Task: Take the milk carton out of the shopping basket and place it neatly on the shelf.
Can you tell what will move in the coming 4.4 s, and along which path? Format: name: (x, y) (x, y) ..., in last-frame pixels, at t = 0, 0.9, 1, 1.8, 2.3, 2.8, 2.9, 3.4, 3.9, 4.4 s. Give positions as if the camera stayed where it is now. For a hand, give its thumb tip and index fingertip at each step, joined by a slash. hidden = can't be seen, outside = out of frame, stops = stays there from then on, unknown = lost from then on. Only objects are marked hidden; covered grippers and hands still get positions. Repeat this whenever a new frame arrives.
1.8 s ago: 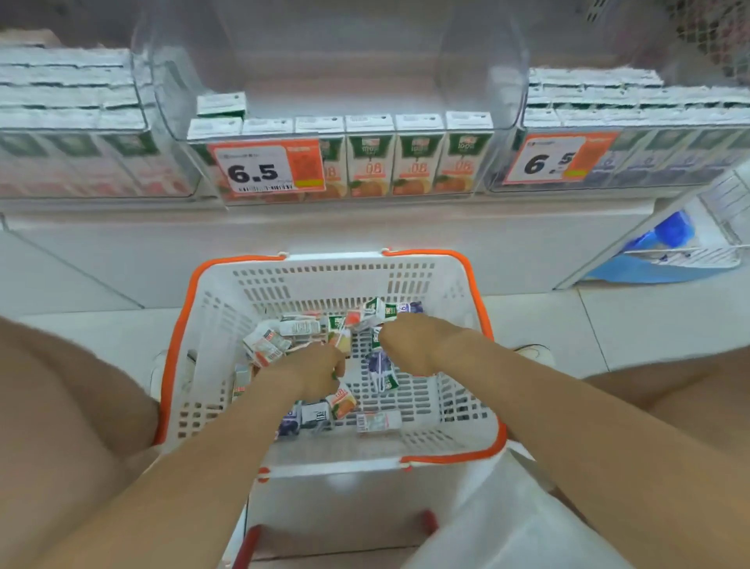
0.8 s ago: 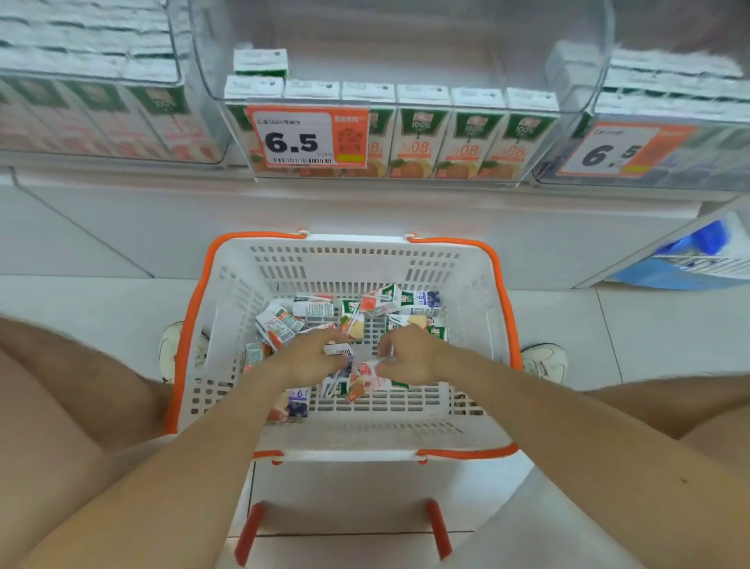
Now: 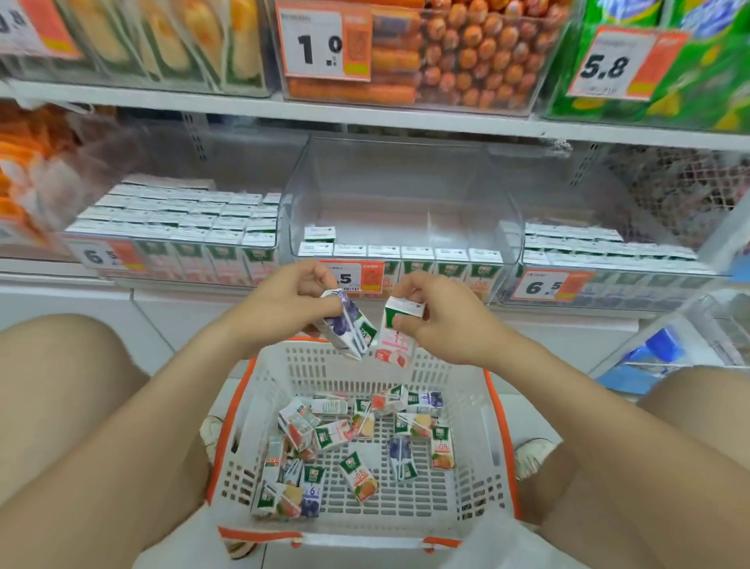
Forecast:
purple grape juice carton: (348, 325) (324, 274) (316, 269) (160, 180) (162, 182) (204, 169) (224, 175) (416, 207) (617, 192) (635, 231)
pink peach juice carton: (397, 331) (367, 289) (357, 285) (206, 158) hidden hidden hidden (247, 199) stops
left hand: (340, 306)/(334, 293) (333, 265)/(333, 281) (322, 259)/(325, 275) (158, 180)/(144, 173) (157, 184)/(151, 178) (198, 161)/(201, 159) (218, 166)/(222, 168) (407, 193)/(410, 193) (548, 228)/(552, 217) (593, 265)/(570, 254)
right hand: (394, 323)/(396, 301) (364, 256)/(377, 252) (359, 250)/(368, 244) (245, 187)/(215, 148) (232, 186)/(230, 182) (224, 170)/(218, 146) (245, 176)/(242, 155) (414, 183)/(408, 183) (626, 192)/(630, 166) (656, 239)/(629, 215)

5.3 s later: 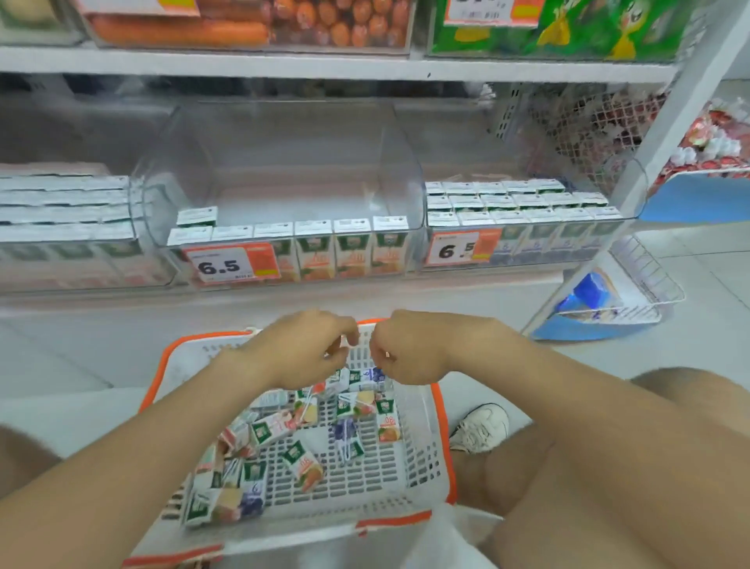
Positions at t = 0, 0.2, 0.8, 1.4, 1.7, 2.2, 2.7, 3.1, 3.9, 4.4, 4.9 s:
orange juice carton: (302, 465) (302, 465) (302, 465) (309, 460) (298, 435) (271, 377) (228, 314) (203, 177) (254, 221) (246, 217) (246, 217)
orange juice carton: (355, 404) (355, 404) (355, 404) (352, 399) (332, 416) (319, 360) (284, 318) (278, 175) (284, 218) stops
left hand: (346, 345)/(353, 343) (305, 386)/(312, 388) (283, 449)/(306, 429) (301, 483)/(309, 452) (306, 442)/(300, 421) (275, 378)/(282, 351) (239, 296)/(239, 277) (205, 164)/(192, 134) (217, 215)/(242, 205) (265, 354)/(256, 358) (267, 401)/(274, 401)
right hand: (392, 352)/(406, 364) (380, 381)/(379, 389) (381, 404)/(363, 395) (369, 423)/(362, 404) (337, 421)/(335, 405) (287, 357)/(320, 353) (255, 310)/(265, 283) (260, 170)/(278, 145) (286, 204)/(274, 204) (304, 346)/(321, 356) (355, 374)/(356, 386)

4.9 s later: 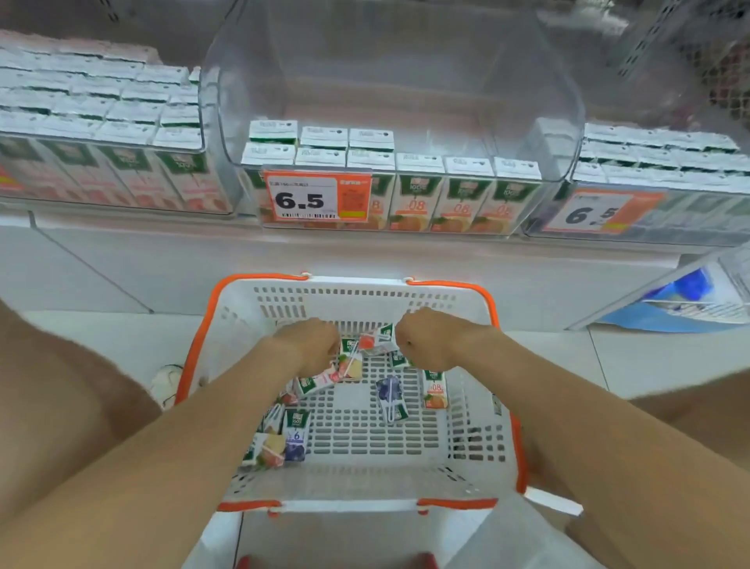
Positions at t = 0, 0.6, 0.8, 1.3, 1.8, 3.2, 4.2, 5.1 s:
pink peach juice carton: (316, 380) (331, 374) (324, 392) (340, 385) (349, 329) (201, 152) (177, 50) outside
purple grape juice carton: (391, 399) (388, 389) (388, 389) (384, 363) (415, 330) (296, 166) (264, 45) (543, 48)
left hand: (320, 353)/(326, 354) (296, 392)/(323, 364) (309, 406)/(324, 382) (344, 358)/(338, 362) (363, 332)/(364, 321) (207, 106)/(220, 101) (136, 62)/(186, 70) (500, 37)/(517, 51)
right hand: (422, 340)/(423, 354) (400, 420)/(383, 401) (405, 433)/(387, 414) (388, 375)/(389, 358) (396, 304)/(398, 307) (292, 124)/(288, 69) (287, 51)/outside outside/(527, 26)

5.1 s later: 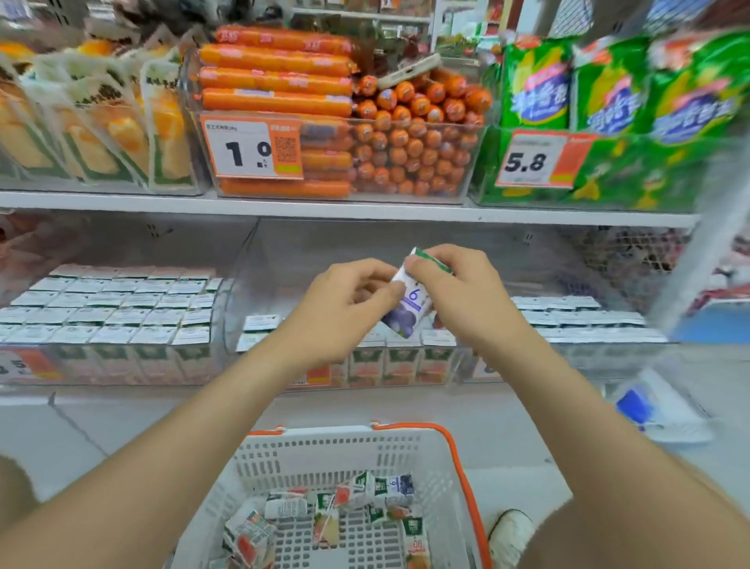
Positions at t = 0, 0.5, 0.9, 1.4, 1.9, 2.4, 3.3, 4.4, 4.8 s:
purple grape juice carton: (414, 293) (592, 265) (612, 295) (606, 306) stops
pink peach juice carton: (355, 490) (355, 490) (355, 490) (355, 490) (355, 490) (355, 490) (354, 487) (321, 443) (181, 313)
purple grape juice carton: (394, 487) (394, 487) (394, 487) (394, 487) (394, 487) (394, 487) (383, 506) (366, 419) (265, 319)
left hand: (392, 285)/(405, 290) (529, 325)/(531, 311) (547, 346)/(531, 330) (532, 343)/(532, 332) (386, 470)/(393, 473) (334, 504)/(343, 498) (349, 498)/(347, 477) (322, 405)/(331, 409) (177, 311)/(172, 287)
right hand: (411, 257)/(409, 276) (605, 281)/(606, 254) (647, 302)/(621, 279) (609, 303)/(591, 288) (429, 475)/(441, 496) (433, 509)/(414, 497) (399, 526)/(399, 503) (344, 446)/(356, 394) (249, 334)/(264, 294)

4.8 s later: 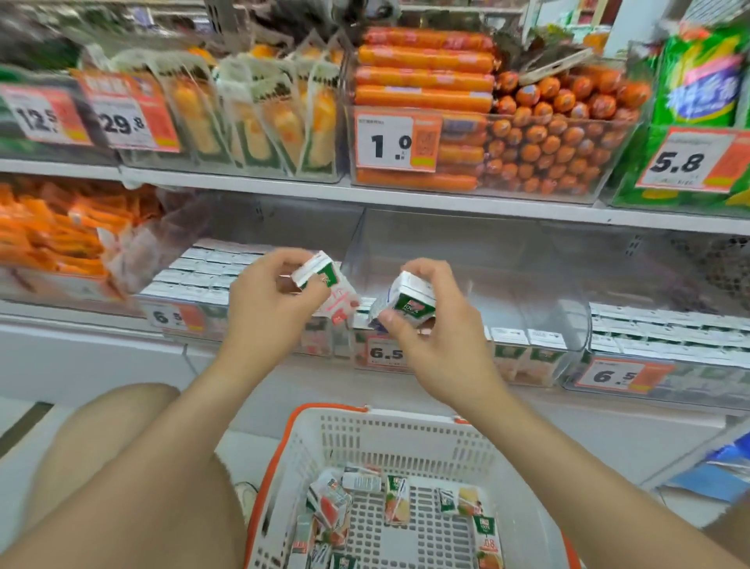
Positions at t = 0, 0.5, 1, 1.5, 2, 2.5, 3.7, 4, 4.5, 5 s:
pink peach juice carton: (327, 287) (325, 234) (340, 255) (341, 252) hidden hidden hidden hidden hidden hidden
purple grape juice carton: (404, 300) (392, 268) (395, 268) (431, 282) (607, 290) (602, 275) (573, 294) stops
purple grape juice carton: (343, 563) (343, 563) (343, 563) (343, 563) (343, 563) (343, 563) (343, 563) (343, 563) (343, 563) outside
orange juice carton: (487, 542) (487, 542) (487, 542) (487, 542) (487, 542) (487, 542) (487, 542) (487, 542) (487, 542) outside
left hand: (322, 285)/(321, 263) (305, 248)/(311, 227) (312, 263)/(341, 246) (418, 286)/(430, 273) (561, 277)/(567, 286) (615, 343)/(572, 310) (460, 458)/(457, 456) (390, 503)/(394, 508) (329, 556)/(339, 566) (342, 554)/(362, 552)
right hand: (387, 312)/(405, 277) (386, 283)/(383, 252) (388, 277)/(387, 244) (442, 270)/(435, 259) (619, 257)/(604, 272) (615, 277)/(612, 252) (508, 486)/(527, 501) (490, 508)/(494, 519) (498, 551)/(485, 511) outside/(478, 547)

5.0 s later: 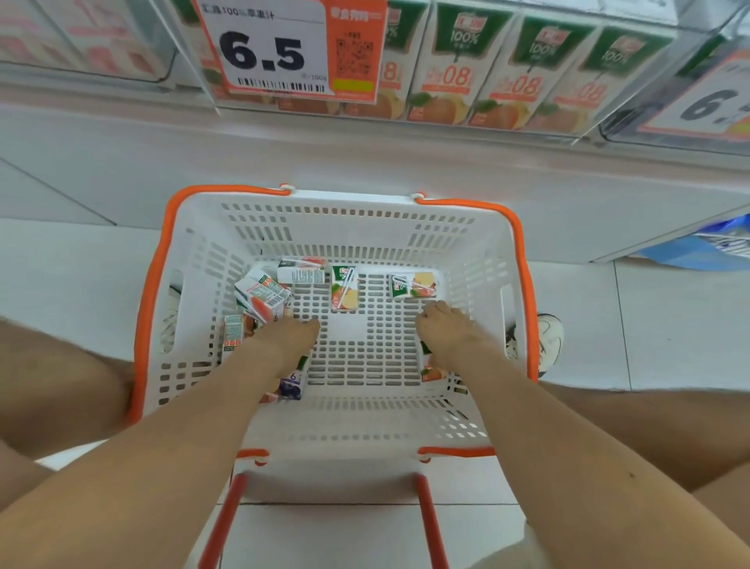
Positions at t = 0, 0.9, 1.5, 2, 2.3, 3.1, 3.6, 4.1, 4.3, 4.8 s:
purple grape juice carton: (292, 377) (340, 304) outside outside outside hidden outside outside stops
orange juice carton: (431, 359) (404, 317) outside outside outside stops
left hand: (278, 346)/(303, 341) (357, 249)/(365, 241) outside outside outside outside outside outside outside (330, 304)/(333, 313)
right hand: (443, 352)/(426, 324) (383, 285)/(386, 277) outside outside outside unknown

